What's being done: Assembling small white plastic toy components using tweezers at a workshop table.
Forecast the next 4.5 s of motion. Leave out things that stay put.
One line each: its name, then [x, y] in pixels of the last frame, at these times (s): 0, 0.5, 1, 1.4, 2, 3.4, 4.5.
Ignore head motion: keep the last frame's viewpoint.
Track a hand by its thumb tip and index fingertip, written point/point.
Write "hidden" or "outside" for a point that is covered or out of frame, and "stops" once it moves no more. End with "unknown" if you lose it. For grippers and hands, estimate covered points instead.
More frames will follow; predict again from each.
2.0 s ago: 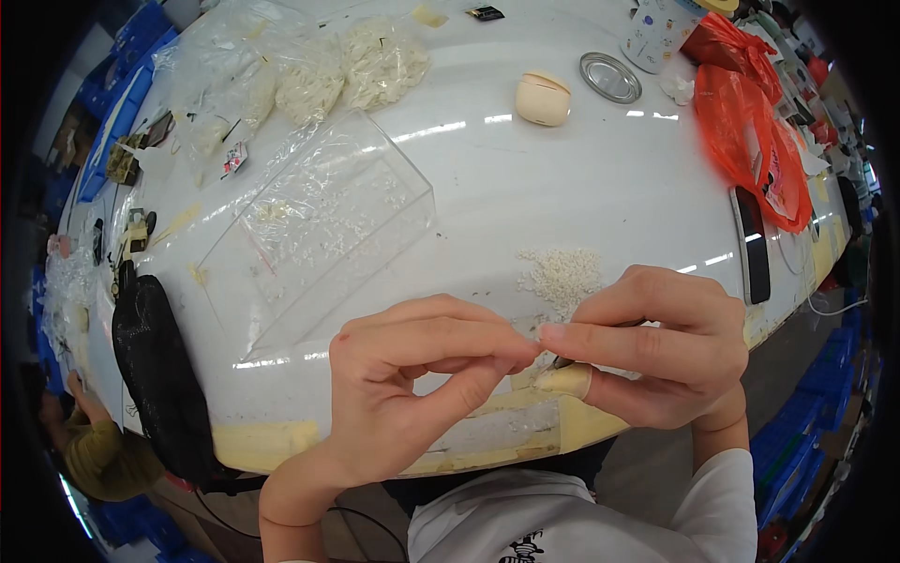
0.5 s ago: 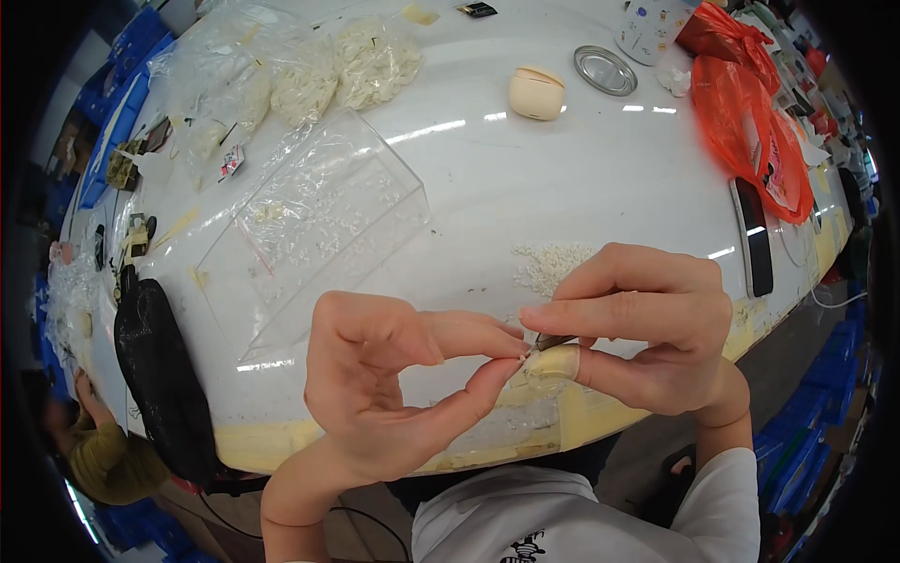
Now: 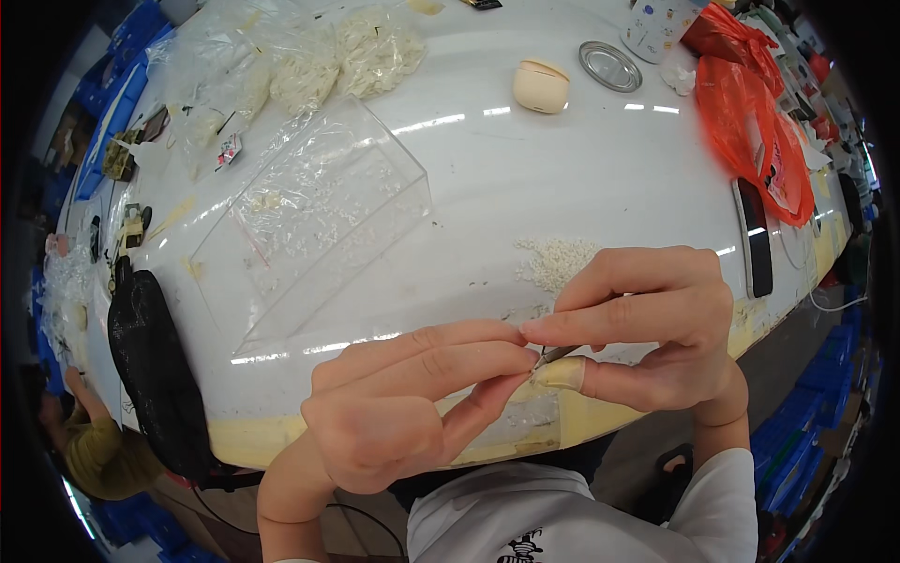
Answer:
metal tweezers: [557, 353] [555, 349] [560, 354] [558, 352] [553, 350] [741, 269] [575, 317]
left hand: [504, 375]/[477, 413] [500, 369]/[495, 383] [503, 369]/[484, 400] [493, 372]/[485, 395] [467, 398]/[513, 360] [567, 259]/[568, 251] [525, 341]/[511, 272]
right hand: [565, 372]/[535, 330] [562, 369]/[538, 335] [564, 371]/[543, 341] [558, 374]/[539, 340] [558, 369]/[535, 337] [714, 294]/[724, 261] [577, 341]/[552, 300]

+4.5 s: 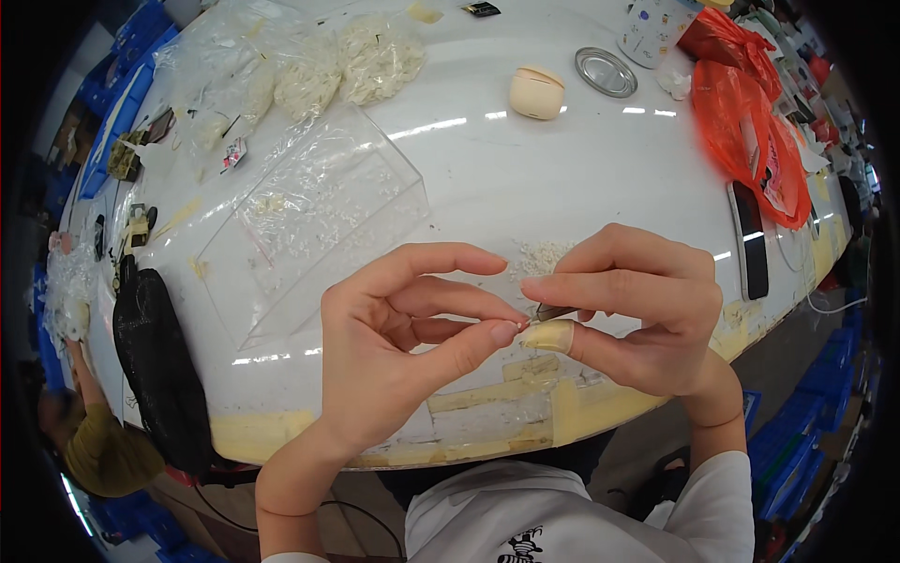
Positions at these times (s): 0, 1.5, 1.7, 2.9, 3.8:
metal tweezers: [553, 311] [549, 330] [551, 328] [573, 309] [548, 308]
left hand: [507, 332]/[494, 271] [503, 342]/[413, 296] [510, 344]/[412, 288] [492, 318]/[504, 291] [508, 322]/[471, 262]

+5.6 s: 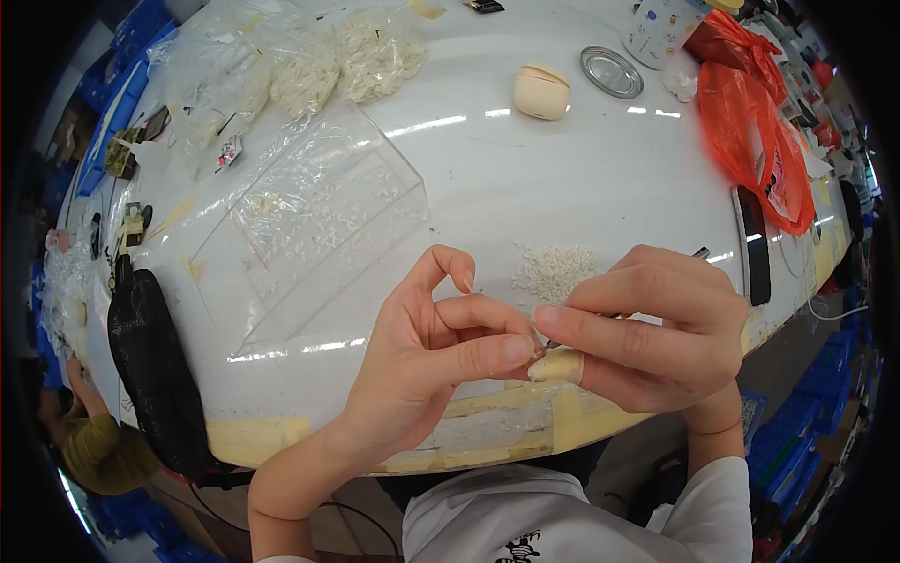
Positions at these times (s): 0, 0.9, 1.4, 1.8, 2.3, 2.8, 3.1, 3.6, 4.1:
metal tweezers: [554, 343] [655, 316] [659, 316] [612, 320] [563, 341] [575, 336] [568, 338] [552, 340] [528, 322]
tiny white plastic part: hidden hidden hidden hidden hidden hidden [539, 354] [535, 350] [509, 322]
left hand: [518, 347]/[462, 284] [308, 264]/[314, 254] [486, 327]/[490, 307] [520, 334]/[521, 323] [506, 349]/[522, 326] [522, 362]/[537, 341] [520, 365]/[530, 338] [510, 360]/[510, 309] [493, 336]/[489, 279]
right hand: [551, 355]/[544, 327] [644, 331]/[648, 291] [655, 331]/[653, 292] [616, 341]/[602, 298] [571, 363]/[547, 326] [581, 358]/[558, 315] [572, 362]/[550, 318] [556, 358]/[535, 316] [551, 336]/[519, 298]

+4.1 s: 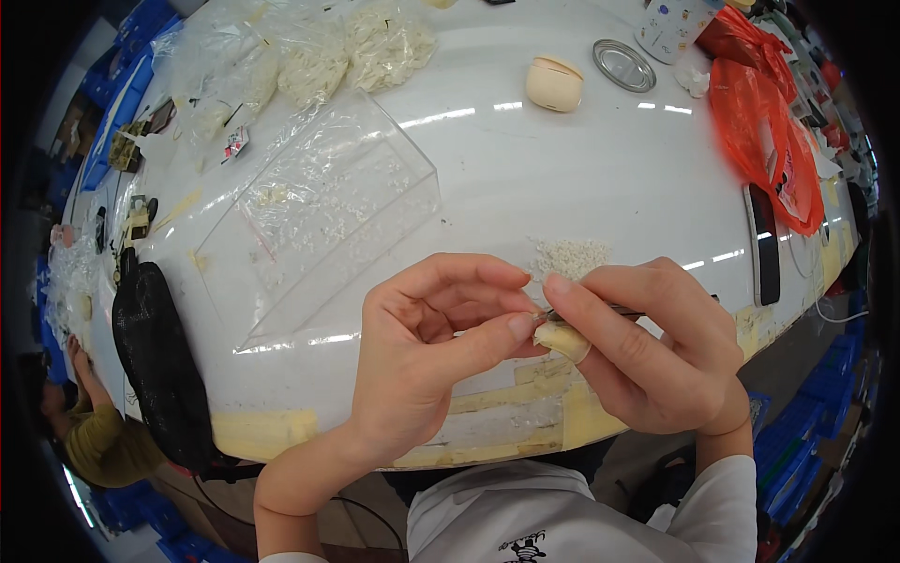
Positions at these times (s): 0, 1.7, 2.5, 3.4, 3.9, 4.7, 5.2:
metal tweezers: [558, 317] [565, 296] [601, 276] [601, 312] [601, 331] [564, 357] [568, 356]
tiny white plastic part: [540, 317] hidden hidden [572, 326] [577, 343] [545, 370] [550, 364]
right hand: [580, 332]/[552, 291] [598, 314]/[564, 268] [609, 302]/[588, 245] [608, 338]/[585, 289] [597, 357]/[581, 309] [564, 378]/[546, 342] [571, 372]/[553, 341]

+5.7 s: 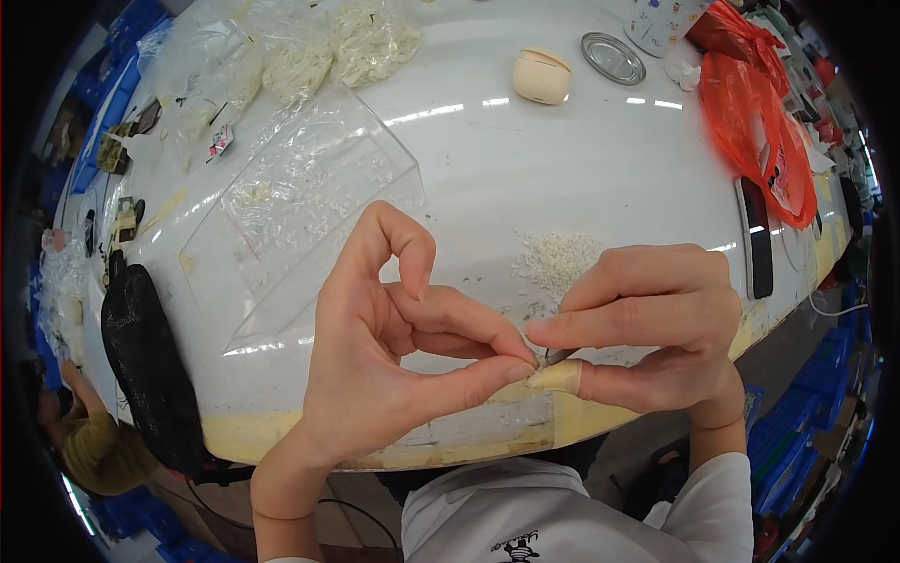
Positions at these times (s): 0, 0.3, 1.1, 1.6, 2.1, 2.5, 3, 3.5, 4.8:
metal tweezers: [558, 355] [559, 356] [590, 336] [724, 299] [736, 305] [624, 321] [581, 329] [569, 351] [554, 359]
tiny white plastic part: [538, 366] [541, 364] [499, 333] hidden hidden hidden hidden hidden hidden
tiny white plastic part: hidden hidden hidden hidden hidden [556, 333] [547, 346] [544, 370] [534, 376]
right hand: [559, 377]/[538, 340] [561, 374]/[541, 337] [581, 369]/[561, 315] [688, 342]/[700, 280] [705, 347]/[723, 289] [609, 357]/[597, 306] [577, 354]/[556, 303] [569, 374]/[545, 328] [559, 382]/[536, 341]

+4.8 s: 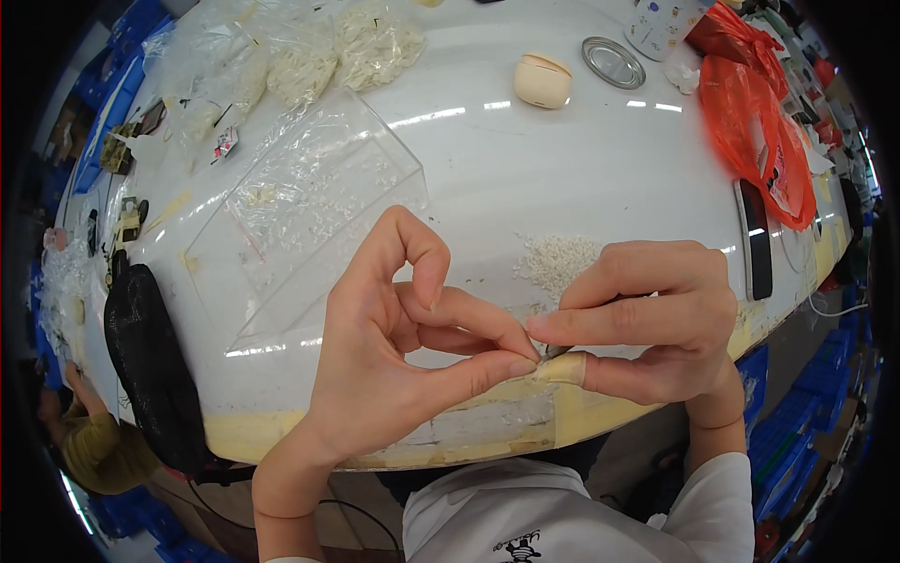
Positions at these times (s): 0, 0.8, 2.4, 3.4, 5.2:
metal tweezers: [557, 350] [596, 341] [587, 324] [569, 322] hidden
tiny white plastic part: [539, 365] [526, 320] [543, 321] [487, 333] hidden
left hand: [527, 372]/[415, 279] [525, 342]/[520, 300] [535, 339]/[540, 299] [474, 334]/[469, 315] unknown
right hand: [562, 373]/[540, 333] [587, 373]/[568, 322] [590, 351]/[572, 301] [569, 344]/[545, 304] unknown

